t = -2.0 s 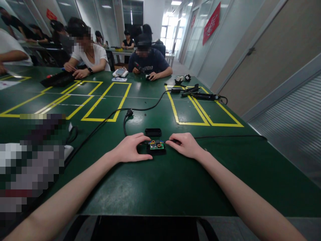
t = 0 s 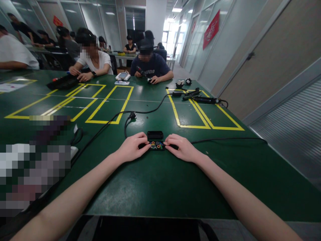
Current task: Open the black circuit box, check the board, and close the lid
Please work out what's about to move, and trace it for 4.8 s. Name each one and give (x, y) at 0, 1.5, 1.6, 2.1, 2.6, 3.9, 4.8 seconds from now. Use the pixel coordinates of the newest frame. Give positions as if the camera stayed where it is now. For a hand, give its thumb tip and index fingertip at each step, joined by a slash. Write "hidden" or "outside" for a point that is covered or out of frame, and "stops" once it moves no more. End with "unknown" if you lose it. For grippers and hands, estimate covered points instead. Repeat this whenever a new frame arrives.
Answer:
black plastic box lid: (155, 135) (159, 139) (159, 140) (158, 141) (158, 144) (160, 149) (159, 147)
black plastic box base: (156, 148) (157, 151) stops
left hand: (150, 145)/(147, 149) (151, 153)/(156, 141) (151, 152)/(156, 141) (151, 152)/(150, 143) (152, 150)/(157, 142) (157, 153)/(163, 144) (158, 151)/(158, 144)
right hand: (165, 146)/(165, 149) (166, 140)/(163, 135) (166, 140)/(162, 137) (165, 142)/(161, 141) (163, 152)/(161, 144) (158, 156)/(158, 148) (160, 151)/(156, 147)

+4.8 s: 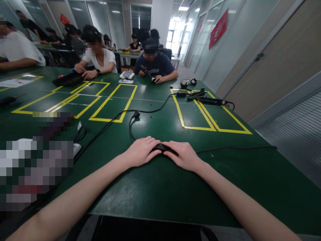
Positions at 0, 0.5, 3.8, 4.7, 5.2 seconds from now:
black plastic box lid: (162, 147) (162, 147) (235, 130) (232, 127) (234, 127)
black plastic box base: (162, 152) (163, 153) (234, 133) (229, 132) (229, 132)
right hand: (163, 152)/(159, 147) (165, 149)/(158, 144) (229, 131)/(237, 131) (228, 133)/(236, 130) (236, 132)/(237, 132)

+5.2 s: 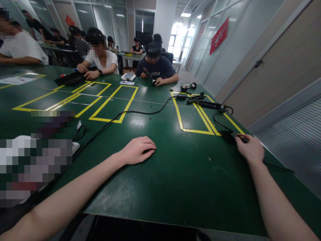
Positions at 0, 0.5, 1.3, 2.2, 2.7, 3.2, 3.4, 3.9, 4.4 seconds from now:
green circuit board with attached power cord: (238, 135) (223, 134) (172, 154) (161, 162) (158, 159) (158, 151) stops
black plastic box lid: (232, 132) (219, 131) (170, 148) (158, 140) stops
black plastic box base: (227, 137) (214, 135) (172, 162) (158, 164) stops
left hand: (154, 151)/(156, 151) (154, 151)/(156, 152) (158, 158)/(160, 150) (158, 174)/(157, 152) (157, 166)/(157, 148) (155, 153)/(155, 142) (155, 152)/(154, 144) (152, 148)/(154, 143) (148, 147)/(147, 147)
right hand: (234, 137)/(236, 137) (218, 135)/(221, 134) (172, 159)/(169, 154) (160, 167)/(156, 161) (162, 169)/(157, 154) (161, 157)/(158, 150) (162, 160)/(158, 149) (159, 152)/(157, 145) (168, 148)/(174, 153)

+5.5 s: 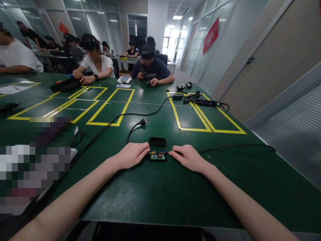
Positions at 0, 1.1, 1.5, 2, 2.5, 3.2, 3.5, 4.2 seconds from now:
black plastic box lid: (157, 141) (157, 141) (157, 141) (157, 141) (158, 143) (159, 144) (160, 144) (157, 151)
left hand: (150, 149)/(144, 155) (149, 151)/(146, 155) (150, 152)/(148, 155) (155, 153)/(149, 154) (157, 161)/(155, 147) (156, 161)/(156, 148) stops
right hand: (167, 151)/(173, 159) (168, 152)/(165, 153) (170, 153)/(164, 154) (167, 150)/(163, 149) (167, 149)/(161, 146) (167, 149)/(163, 145) (167, 149)/(161, 140) (164, 159)/(163, 156)

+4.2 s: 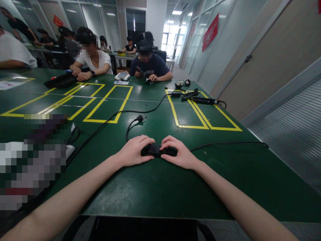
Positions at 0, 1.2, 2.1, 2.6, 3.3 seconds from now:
left hand: (152, 157)/(154, 146) (155, 159)/(151, 155) (157, 160)/(157, 151) (157, 156)/(159, 145) (159, 155)/(153, 155)

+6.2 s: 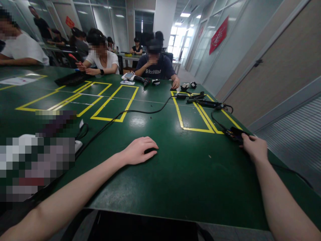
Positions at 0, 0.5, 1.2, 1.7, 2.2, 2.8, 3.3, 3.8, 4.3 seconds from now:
green circuit board with attached power cord: (236, 137) (236, 136) (236, 134) hidden hidden (158, 158) (159, 153) (158, 153) (159, 148)
black plastic box lid: (236, 131) (234, 131) (231, 131) hidden hidden hidden (162, 140) stops
black plastic box base: (230, 135) (229, 135) (228, 136) hidden hidden (155, 166) stops
left hand: (156, 152)/(158, 151) (156, 152)/(158, 152) (156, 152)/(157, 153) (156, 152)/(157, 153) (156, 152)/(158, 152) (159, 167)/(161, 152) (157, 169)/(163, 147) (157, 155)/(157, 150) (153, 146)/(155, 144)

